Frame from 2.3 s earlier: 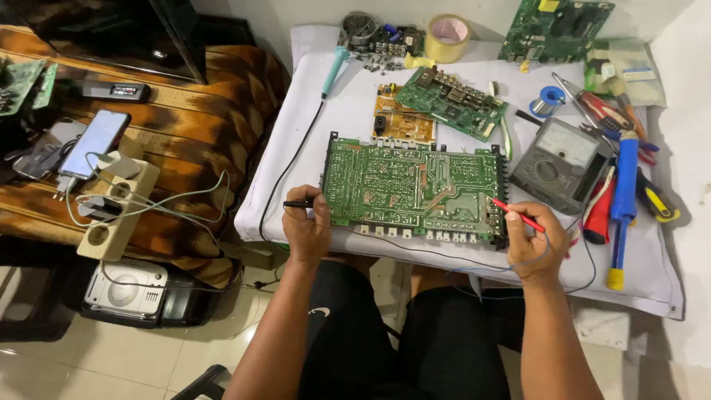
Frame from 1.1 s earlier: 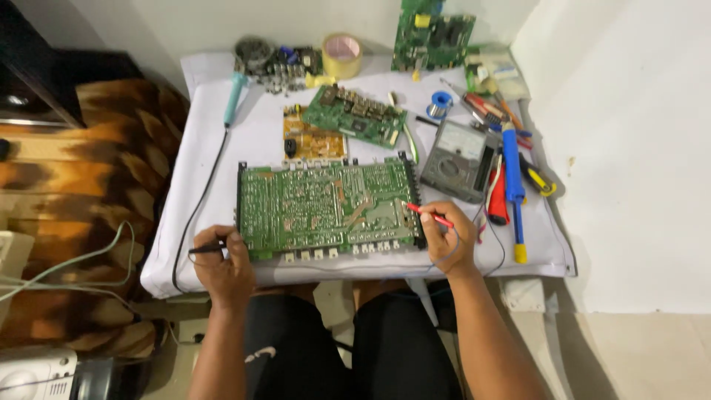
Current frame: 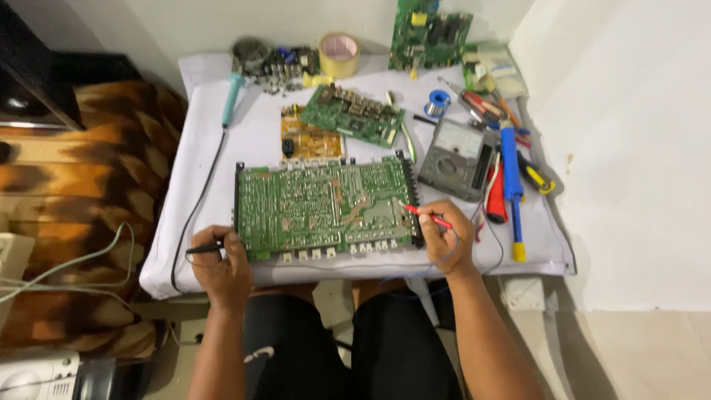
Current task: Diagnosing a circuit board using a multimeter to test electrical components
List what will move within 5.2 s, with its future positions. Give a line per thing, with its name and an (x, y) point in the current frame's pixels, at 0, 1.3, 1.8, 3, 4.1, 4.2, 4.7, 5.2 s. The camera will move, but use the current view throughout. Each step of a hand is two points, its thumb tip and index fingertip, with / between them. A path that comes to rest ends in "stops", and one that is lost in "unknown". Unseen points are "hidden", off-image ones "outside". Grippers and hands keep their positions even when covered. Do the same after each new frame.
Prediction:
red multimeter probe: (428, 216) (433, 223) (434, 225) (444, 231) (438, 217) (436, 213) (433, 215) (442, 219)
right hand: (426, 214)/(424, 214) (427, 218)/(425, 221) (428, 220)/(427, 224) (439, 226)/(437, 230) (430, 216)/(423, 217) (425, 213)/(419, 213) (420, 213)/(417, 217) (430, 214)/(424, 218)

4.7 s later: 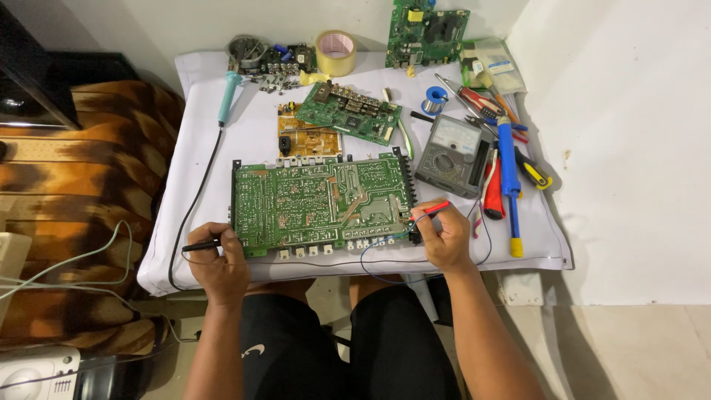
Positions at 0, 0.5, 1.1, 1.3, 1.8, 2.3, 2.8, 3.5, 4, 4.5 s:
red multimeter probe: (430, 211) (439, 215) (438, 220) (440, 221) (438, 221) (425, 225) (422, 225) (419, 222) (420, 222) (414, 223)
right hand: (417, 209)/(414, 213) (427, 210)/(421, 214) (427, 215)/(422, 223) (430, 215)/(424, 222) (428, 215)/(424, 224) (411, 224)/(408, 221) (407, 224)/(404, 224) (407, 220)/(405, 221) (406, 220)/(405, 219) (400, 220)/(399, 221)

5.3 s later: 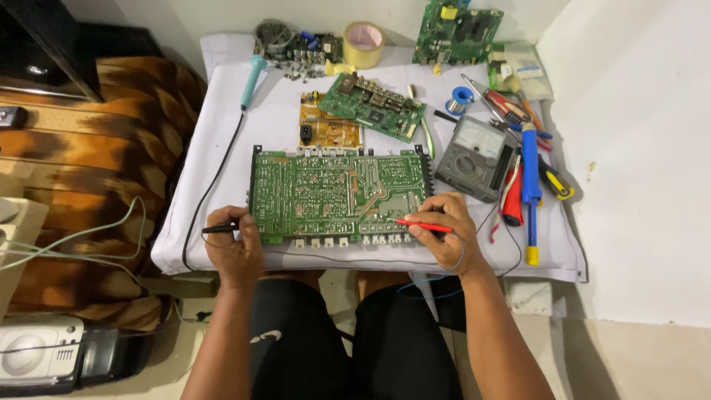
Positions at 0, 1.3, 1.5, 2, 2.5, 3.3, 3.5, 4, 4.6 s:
red multimeter probe: (425, 226) (424, 221) (425, 222) (423, 222) (417, 227) (418, 225) (420, 222) (450, 210) (458, 190)
right hand: (411, 225)/(410, 217) (421, 222)/(415, 218) (420, 223)/(414, 217) (417, 225)/(414, 218) (410, 230)/(407, 223) (415, 224)/(407, 220) (416, 224)/(413, 219) (442, 212)/(441, 206) (448, 186)/(447, 181)

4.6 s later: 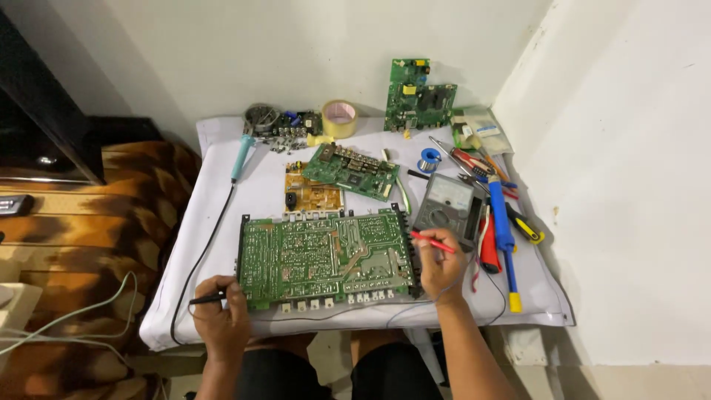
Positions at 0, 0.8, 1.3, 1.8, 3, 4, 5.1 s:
red multimeter probe: (433, 242) (420, 248) (420, 250) (424, 250) (423, 250) (425, 250) (422, 244)
right hand: (424, 240)/(423, 235) (413, 246)/(410, 244) (412, 246)/(408, 245) (416, 247)/(411, 246) (416, 247)/(412, 245) (417, 247)/(415, 246) (418, 243)/(416, 239)

